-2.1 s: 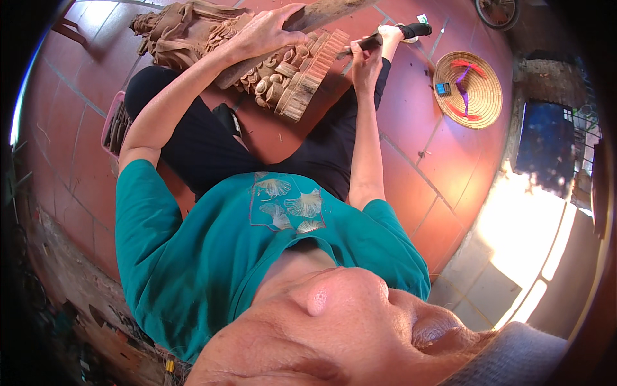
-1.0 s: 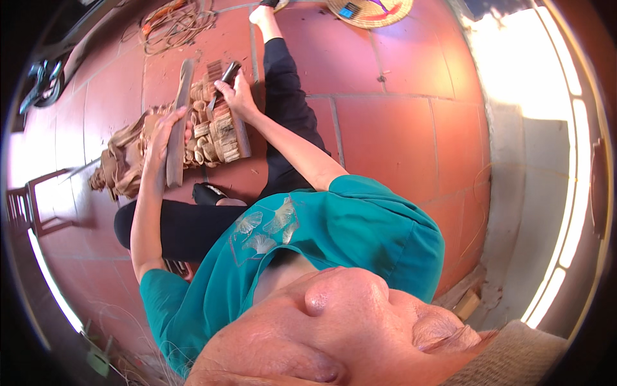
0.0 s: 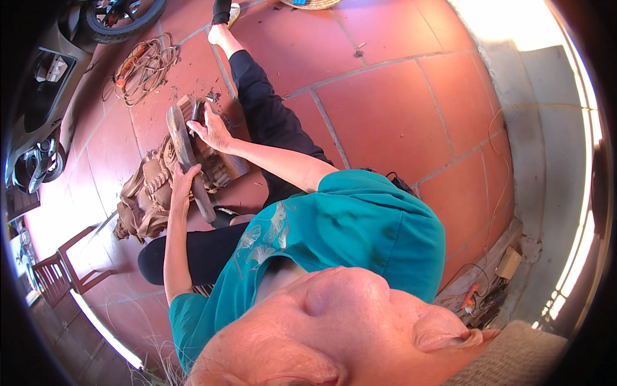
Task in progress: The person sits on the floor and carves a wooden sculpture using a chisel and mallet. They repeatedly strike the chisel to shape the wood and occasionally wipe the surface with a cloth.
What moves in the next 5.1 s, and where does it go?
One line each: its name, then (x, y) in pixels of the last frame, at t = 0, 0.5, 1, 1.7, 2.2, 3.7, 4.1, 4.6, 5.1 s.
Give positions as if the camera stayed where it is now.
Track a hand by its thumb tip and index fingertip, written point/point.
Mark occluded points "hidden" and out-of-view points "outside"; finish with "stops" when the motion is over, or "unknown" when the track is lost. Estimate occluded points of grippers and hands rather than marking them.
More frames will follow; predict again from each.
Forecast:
long wooden mallet: (189, 162) (170, 188) (167, 194) (153, 207) (120, 271) (230, 295) (224, 297) stops
dark-handled chisel: (196, 114) (205, 113) (197, 109) (191, 120) (190, 121) (184, 91) (187, 95) (186, 103) (189, 111)
left hand: (199, 165)/(190, 156) (207, 159)/(193, 155) (201, 158)/(184, 149) (200, 177)/(176, 166) (147, 207)/(138, 204) (243, 255)/(239, 258) (236, 262)/(231, 261) (191, 273)/(185, 273) (183, 264)/(180, 264)
right hand: (190, 123)/(202, 102) (197, 115)/(203, 105) (186, 115)/(190, 100) (180, 124)/(185, 104) (180, 123)/(185, 107) (174, 102)/(189, 87) (175, 104)/(189, 87) (176, 110)/(188, 96) (177, 117)/(188, 105)

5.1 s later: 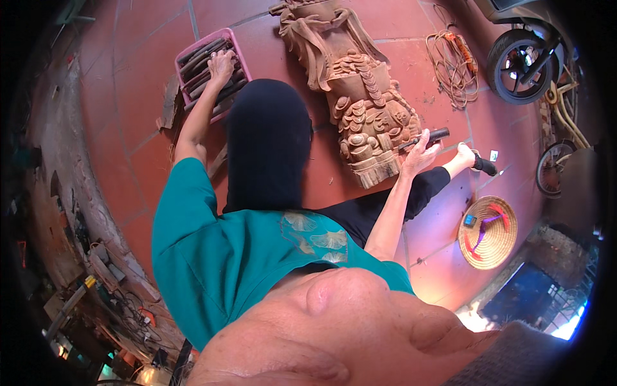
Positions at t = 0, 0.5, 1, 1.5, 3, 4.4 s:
left hand: (232, 59)/(231, 55) (272, 33)/(270, 30) (295, 25)/(292, 19) (296, 19)/(292, 18) (303, 26)/(299, 26) (307, 34)/(303, 33)

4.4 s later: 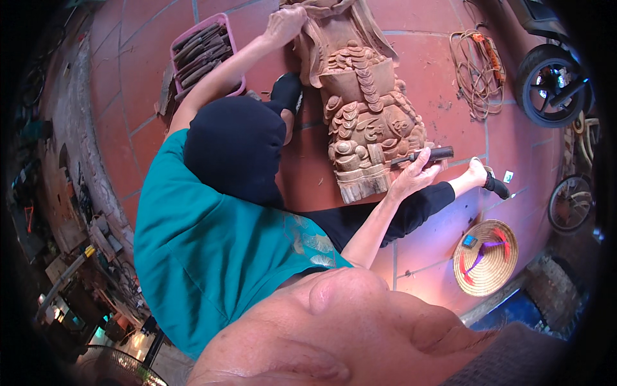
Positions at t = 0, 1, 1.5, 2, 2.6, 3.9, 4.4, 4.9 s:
left hand: (308, 22)/(304, 20) (302, 25)/(300, 22) (304, 38)/(302, 36) (306, 30)/(305, 27) (310, 15)/(303, 15) (304, 2)/(303, 0) outside outside

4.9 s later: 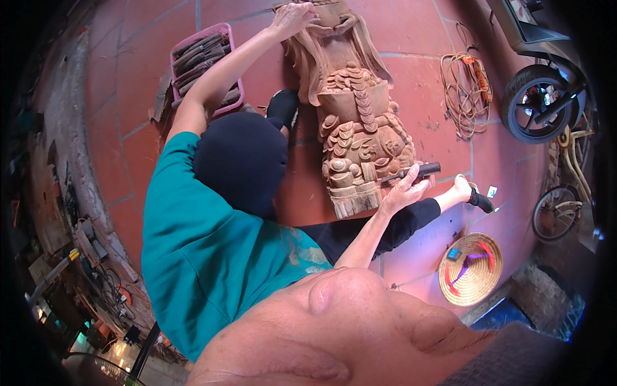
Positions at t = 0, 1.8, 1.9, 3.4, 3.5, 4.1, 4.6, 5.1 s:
left hand: (310, 14)/(311, 13) (304, 10)/(303, 9) (310, 17)/(307, 15) (314, 9)/(311, 10) (311, 6)/(308, 7) (317, 11)/(316, 11) (317, 11)/(317, 13) (332, 22)/(334, 23)

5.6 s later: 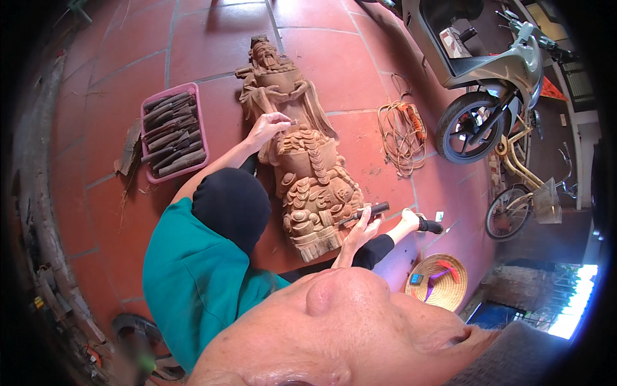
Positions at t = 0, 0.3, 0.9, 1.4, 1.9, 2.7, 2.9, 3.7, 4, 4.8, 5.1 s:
dark-handled chisel: (366, 211) (358, 191) (297, 172) (299, 171) (293, 124) (260, 121) (270, 127) (167, 138) (172, 133) hidden hidden
left hand: (288, 125)/(291, 123) (291, 134)/(292, 130) (296, 163)/(292, 159) (295, 181)/(290, 175) (291, 132)/(286, 133) (261, 125)/(258, 131) (268, 132)/(266, 137) (172, 135)/(172, 128) (174, 135)/(175, 126) (248, 77)/(248, 73) (262, 78)/(260, 74)
right hand: (367, 208)/(371, 208) (353, 189)/(358, 183) (301, 178)/(299, 163) (297, 179)/(298, 161) (348, 165)/(360, 153) (339, 175)/(345, 169) (340, 175)/(346, 168) (342, 175)/(348, 169) (343, 179)/(349, 172) (336, 172)/(341, 166) (335, 174)/(340, 168)

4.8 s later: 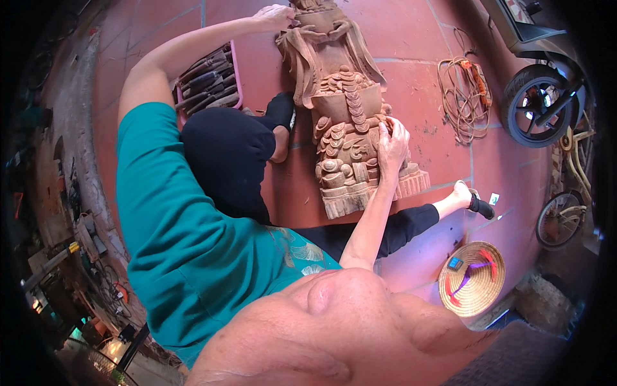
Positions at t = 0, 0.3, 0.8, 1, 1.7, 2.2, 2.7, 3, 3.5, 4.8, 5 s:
left hand: (286, 20)/(287, 17) (302, 21)/(300, 17) (314, 25)/(307, 23) (309, 24)/(305, 23) (298, 27)/(293, 28) (299, 28)/(295, 26) (299, 26)/(296, 25) (312, 27)/(308, 24) (305, 17)/(301, 15) (308, 19)/(305, 18) (301, 14)/(299, 14)

